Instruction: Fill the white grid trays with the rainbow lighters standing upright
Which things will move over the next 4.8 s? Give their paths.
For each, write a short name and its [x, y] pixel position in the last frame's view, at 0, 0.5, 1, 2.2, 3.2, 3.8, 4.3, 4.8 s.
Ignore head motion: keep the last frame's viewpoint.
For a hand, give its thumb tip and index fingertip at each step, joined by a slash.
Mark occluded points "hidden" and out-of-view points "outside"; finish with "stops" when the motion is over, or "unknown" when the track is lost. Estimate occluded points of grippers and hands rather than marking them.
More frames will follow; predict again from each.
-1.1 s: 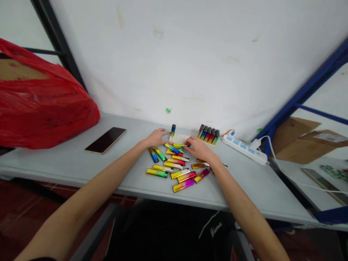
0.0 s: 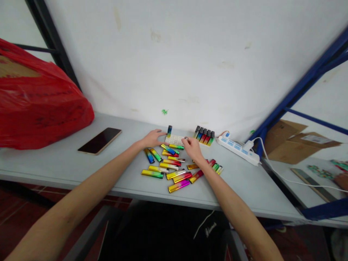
gold and silver lighter: [186, 140] [186, 139] [184, 140] [173, 133] [169, 133] stops
gold and green lighter: [176, 146] [176, 146] [176, 146] [176, 146] [175, 147] [178, 139] [188, 143] [182, 142]
right hand: [182, 138]/[187, 147] [182, 138]/[186, 146] [178, 138]/[184, 147] [171, 134]/[173, 136] [181, 150]/[180, 148] [183, 139]/[183, 140] [185, 134]/[186, 136] unknown

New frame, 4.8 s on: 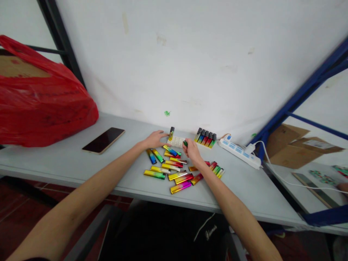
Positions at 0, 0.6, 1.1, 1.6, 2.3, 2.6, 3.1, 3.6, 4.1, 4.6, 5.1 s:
gold and green lighter: [185, 144] [179, 143] [174, 136] [171, 135] [171, 136] [171, 136] [171, 136] [171, 136] [171, 136] [171, 136] hidden
gold and silver lighter: [178, 160] [178, 160] [178, 160] [178, 160] [178, 159] [181, 153] [182, 138] [185, 140] [179, 145] [175, 139] [171, 138]

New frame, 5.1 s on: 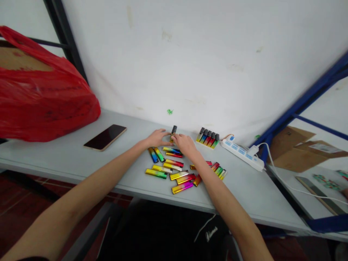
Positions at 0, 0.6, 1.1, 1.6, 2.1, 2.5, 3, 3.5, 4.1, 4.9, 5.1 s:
gold and blue lighter: [171, 149] [172, 149] [176, 144] [185, 138] [188, 139] [185, 140] [182, 137] [180, 136] stops
gold and green lighter: [175, 152] [175, 152] [175, 152] [175, 152] [175, 152] [175, 152] [175, 152] [175, 152] [174, 153] [184, 145] [183, 142]
right hand: [172, 138]/[174, 140] [174, 152]/[176, 150] [177, 142]/[177, 139] [181, 135]/[182, 141] [183, 137]/[186, 144] [184, 135]/[184, 140] [181, 137]/[183, 139] [181, 140]/[180, 139] [180, 156]/[179, 154] [182, 136]/[181, 136] [178, 138]/[177, 139]

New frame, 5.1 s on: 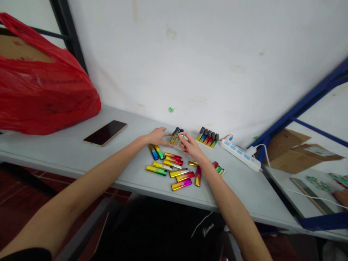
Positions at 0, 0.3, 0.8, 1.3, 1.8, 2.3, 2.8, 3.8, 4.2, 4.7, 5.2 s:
gold and red lighter: [175, 160] [175, 160] [175, 160] [175, 160] [175, 160] [175, 160] [174, 159] [176, 146] [182, 142] stops
right hand: [179, 136]/[178, 138] [181, 137]/[186, 146] [182, 135]/[183, 141] [181, 136]/[181, 139] [179, 135]/[180, 137] [176, 141]/[179, 144] [172, 165]/[172, 161] [178, 148]/[176, 151] [180, 137]/[181, 140] [186, 131]/[186, 145] [185, 132]/[179, 144]

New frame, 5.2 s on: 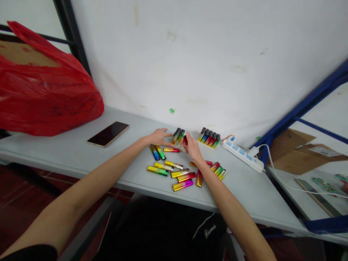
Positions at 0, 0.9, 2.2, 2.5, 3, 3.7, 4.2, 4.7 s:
gold and green lighter: [161, 152] [161, 152] [161, 152] [168, 149] [184, 143] [188, 141] [188, 139] [185, 142]
gold and silver lighter: [174, 165] [174, 165] [174, 165] [180, 163] stops
right hand: [186, 132]/[180, 145] [181, 138]/[182, 139] [163, 157]/[166, 155] [174, 154]/[174, 151] [186, 135]/[185, 134] [183, 139]/[187, 147] [181, 136]/[183, 142] [182, 136]/[183, 140]

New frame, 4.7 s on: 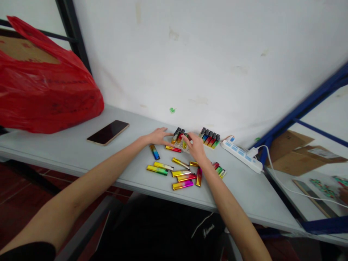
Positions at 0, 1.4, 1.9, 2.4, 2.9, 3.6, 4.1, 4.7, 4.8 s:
gold and silver lighter: [181, 163] [181, 163] [181, 163] [181, 163] [177, 153] stops
gold and green lighter: [157, 170] [157, 170] [157, 170] [157, 170] [157, 170] [165, 165] stops
gold and silver lighter: [181, 173] [181, 173] [181, 173] [180, 172] [178, 157] stops
gold and red lighter: [186, 178] [186, 178] [186, 178] [185, 176] [182, 161] stops
gold and magenta lighter: [183, 185] [183, 185] [183, 185] [182, 183] [183, 165] stops
gold and magenta lighter: [199, 177] [199, 177] [199, 177] [199, 172] [200, 171] [203, 169] [200, 167] [197, 139] [192, 136]
gold and red lighter: [194, 164] [194, 164] [194, 164] [195, 163] [191, 155] stops
gold and red lighter: [207, 162] [207, 162] [207, 162] [203, 160] [198, 152] stops
gold and red lighter: [215, 166] [215, 166] [215, 166] [212, 166] [207, 156] [205, 157] [205, 157] [205, 157] hidden
gold and green lighter: [219, 170] [219, 170] [219, 170] [217, 170] [210, 160] [206, 160] stops
gold and silver lighter: [222, 173] [222, 173] [222, 173] [221, 173] [213, 163] [210, 164] stops
right hand: [182, 136]/[183, 140] [176, 140]/[182, 144] [192, 138]/[193, 142] [185, 187]/[189, 164] [183, 168]/[188, 154] [182, 175]/[179, 161] [203, 170]/[201, 167] [196, 136]/[195, 136] [191, 136]/[190, 134]

